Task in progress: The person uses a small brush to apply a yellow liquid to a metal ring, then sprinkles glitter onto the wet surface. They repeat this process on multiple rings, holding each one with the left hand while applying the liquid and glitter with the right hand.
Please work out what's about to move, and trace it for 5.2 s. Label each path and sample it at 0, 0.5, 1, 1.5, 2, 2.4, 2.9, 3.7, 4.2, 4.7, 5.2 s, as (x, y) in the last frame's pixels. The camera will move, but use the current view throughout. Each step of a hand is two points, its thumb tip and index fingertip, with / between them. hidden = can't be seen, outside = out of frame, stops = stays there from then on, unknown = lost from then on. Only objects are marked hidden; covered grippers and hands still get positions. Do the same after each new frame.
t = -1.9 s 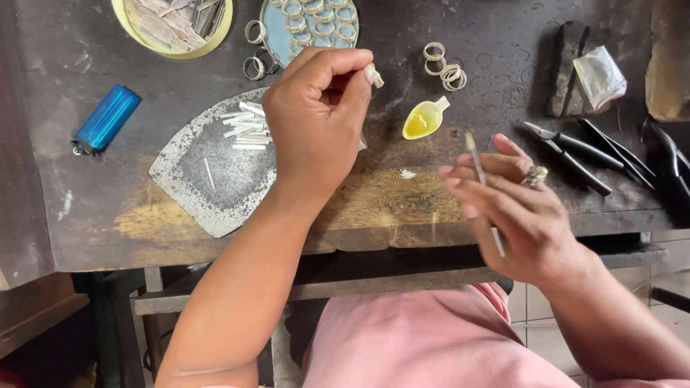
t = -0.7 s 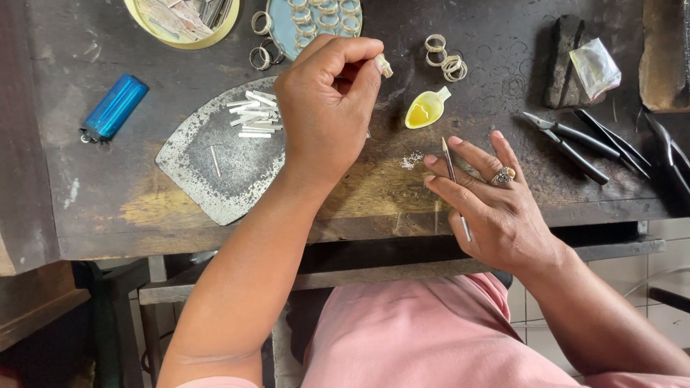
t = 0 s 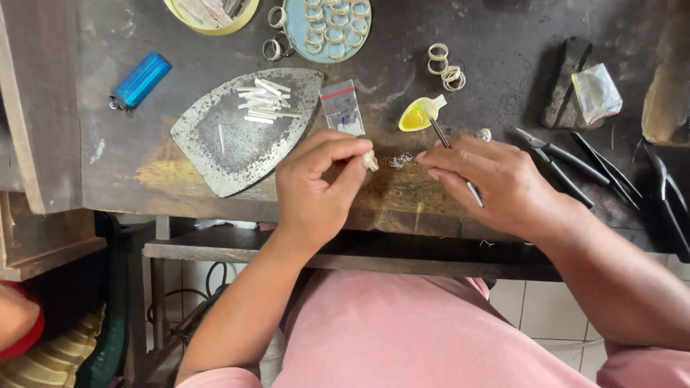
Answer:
silver ring: (370, 161) (381, 163) (390, 161) (388, 158) (389, 157) (384, 166) (386, 172) (386, 160) (390, 150) stops
small thin paintbrush: (455, 160) (496, 140) (505, 120) (483, 97) (483, 100) (470, 152) (450, 162) (477, 143) (468, 142) stops
left hand: (364, 153)/(372, 145) (372, 156)/(379, 149) (378, 159)/(384, 153) (381, 153)/(384, 147) (381, 153)/(385, 146) (376, 156)/(388, 151) (377, 161)/(390, 156) (378, 152)/(384, 147) (383, 148)/(385, 144) stops
right hand: (437, 172)/(427, 166) (473, 145)/(462, 114) (495, 128)/(490, 115) (471, 98)/(474, 96) (468, 99)/(473, 96) (473, 155)/(467, 150) (445, 167)/(443, 156) (478, 145)/(474, 138) (465, 144)/(469, 139) stops

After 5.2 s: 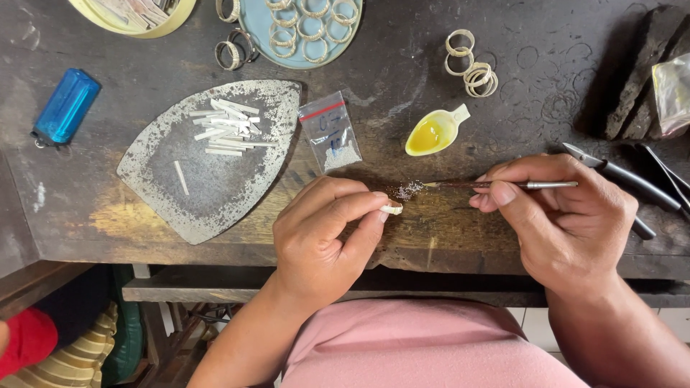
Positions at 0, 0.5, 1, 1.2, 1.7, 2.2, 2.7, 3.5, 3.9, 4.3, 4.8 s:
silver ring: (391, 208) (392, 208) (392, 208) (391, 209) (390, 212) (391, 213) (391, 214) (389, 233) (389, 253) stops
small thin paintbrush: (500, 184) (505, 185) (505, 185) (504, 186) (500, 187) (500, 188) (500, 187) (504, 192) (483, 238) (472, 238) (472, 238)
left hand: (381, 200)/(384, 201) (381, 200)/(384, 200) (382, 200)/(385, 201) (382, 203)/(383, 202) (381, 204)/(384, 204) (381, 208)/(384, 204) (381, 207)/(384, 204) (381, 219)/(387, 221) (383, 237)/(394, 244) (386, 243)/(397, 249) (388, 241)/(397, 245)
right hand: (493, 183)/(499, 182) (500, 183)/(504, 184) (498, 182)/(503, 182) (498, 181)/(503, 182) (494, 183)/(499, 183) (491, 184)/(499, 184) (492, 182)/(500, 182) (506, 190)/(506, 188) (500, 238)/(487, 231) (483, 244)/(475, 232) (478, 243)/(471, 232)

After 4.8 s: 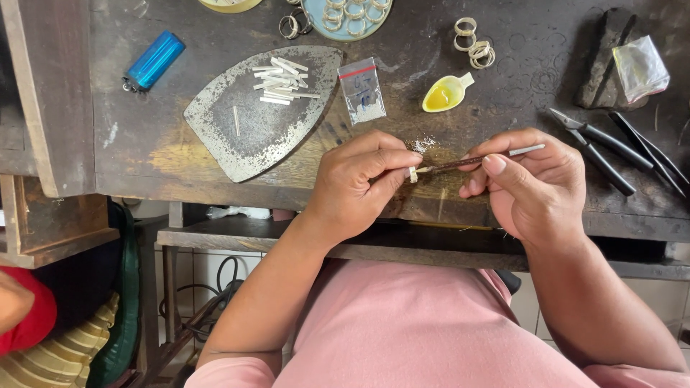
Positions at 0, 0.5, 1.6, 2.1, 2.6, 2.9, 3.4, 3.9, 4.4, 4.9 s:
silver ring: (413, 174) (414, 174) (413, 148) (415, 163) stops
small thin paintbrush: (481, 158) (483, 161) (497, 146) (500, 147) (487, 151) stops
left hand: (409, 164)/(418, 158) (410, 163)/(420, 159) (423, 158)/(412, 158) (424, 172)/(412, 177) stops
right hand: (486, 160)/(480, 155) (489, 166)/(485, 152) (516, 144)/(498, 144) (520, 145)/(504, 143) (504, 151)/(492, 146) (498, 152)/(487, 146) stops

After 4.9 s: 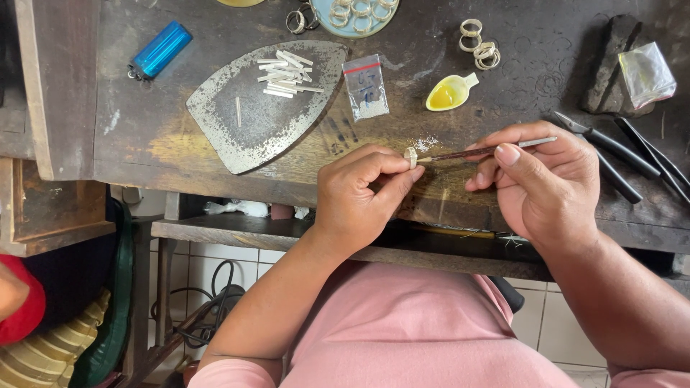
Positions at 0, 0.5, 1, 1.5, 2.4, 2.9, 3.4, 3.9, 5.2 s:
silver ring: (411, 157) (411, 157) (411, 157) (410, 157) (411, 157) (411, 157) (411, 157) (409, 156) (408, 141)
small thin paintbrush: (487, 150) (486, 150) (488, 149) (487, 150) (488, 150) (488, 149) (487, 150) (495, 145) (530, 138)
left hand: (419, 166)/(408, 171) (419, 166)/(407, 172) (419, 166)/(408, 171) (419, 166)/(409, 170) (418, 166)/(407, 170) (418, 166)/(408, 171) (419, 166)/(409, 170) (418, 166)/(405, 170) (410, 152)/(401, 151)
right hand: (500, 151)/(491, 144) (499, 152)/(490, 144) (500, 152)/(491, 145) (501, 152)/(490, 145) (500, 152)/(490, 145) (501, 150)/(490, 145) (499, 152)/(489, 145) (509, 145)/(495, 140) (542, 148)/(533, 135)

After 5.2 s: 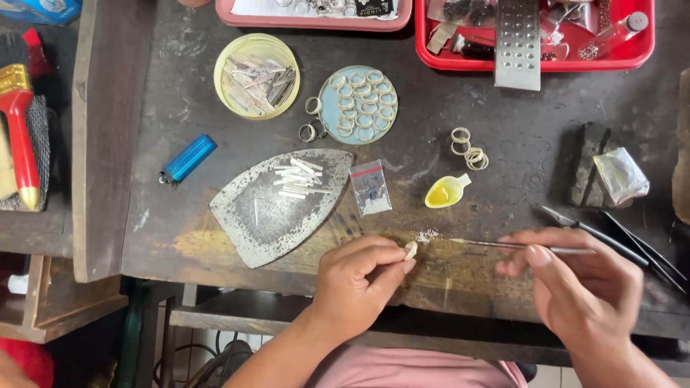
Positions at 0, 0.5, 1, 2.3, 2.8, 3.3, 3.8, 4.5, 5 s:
silver ring: (411, 250) (406, 237) (409, 234) (414, 271) (413, 273) (413, 273) (405, 256) (414, 252) (411, 262)
small thin paintbrush: (522, 246) (524, 207) (507, 188) (495, 276) (485, 281) (483, 280) (564, 230) (504, 182) (517, 191)
left hand: (413, 259)/(404, 260) (404, 243)/(402, 241) (409, 240)/(403, 238) (421, 284)/(412, 288) (423, 285)/(412, 288) (423, 285)/(413, 288) (403, 266)/(400, 264) (408, 258)/(406, 255) (404, 258)/(407, 254)
right hand: (533, 257)/(524, 242) (521, 210)/(525, 202) (505, 181)/(502, 185) (513, 282)/(496, 271) (499, 291)/(485, 275) (495, 289)/(481, 274) (567, 232)/(555, 223) (499, 180)/(495, 179) (516, 189)/(514, 188)

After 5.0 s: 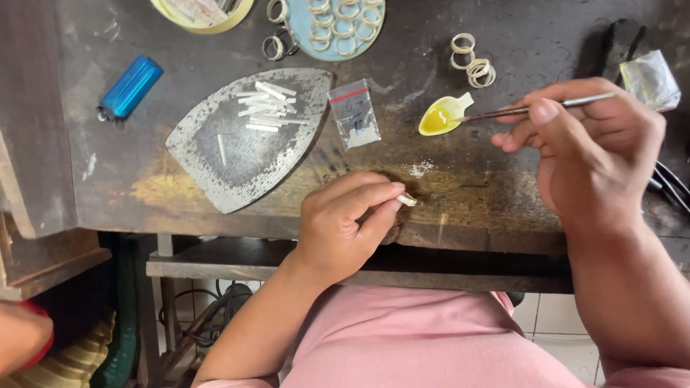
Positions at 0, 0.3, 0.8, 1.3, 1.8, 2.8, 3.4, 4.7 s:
silver ring: (405, 199) (403, 213) (402, 219) (403, 218) (402, 195) stops
small thin paintbrush: (533, 108) (495, 193) (475, 195) (486, 191) (495, 162) (492, 181) (480, 185) (481, 185)
left hand: (397, 195)/(400, 191) (395, 201)/(404, 203) (399, 207)/(406, 210) (396, 204)/(407, 207) (405, 202)/(397, 205) stops
right hand: (532, 106)/(529, 105) (513, 192)/(491, 188) (485, 196)/(472, 193) (498, 190)/(482, 191) (496, 162)/(492, 160) (503, 189)/(491, 175) (485, 195)/(478, 176) (486, 193)/(478, 175)

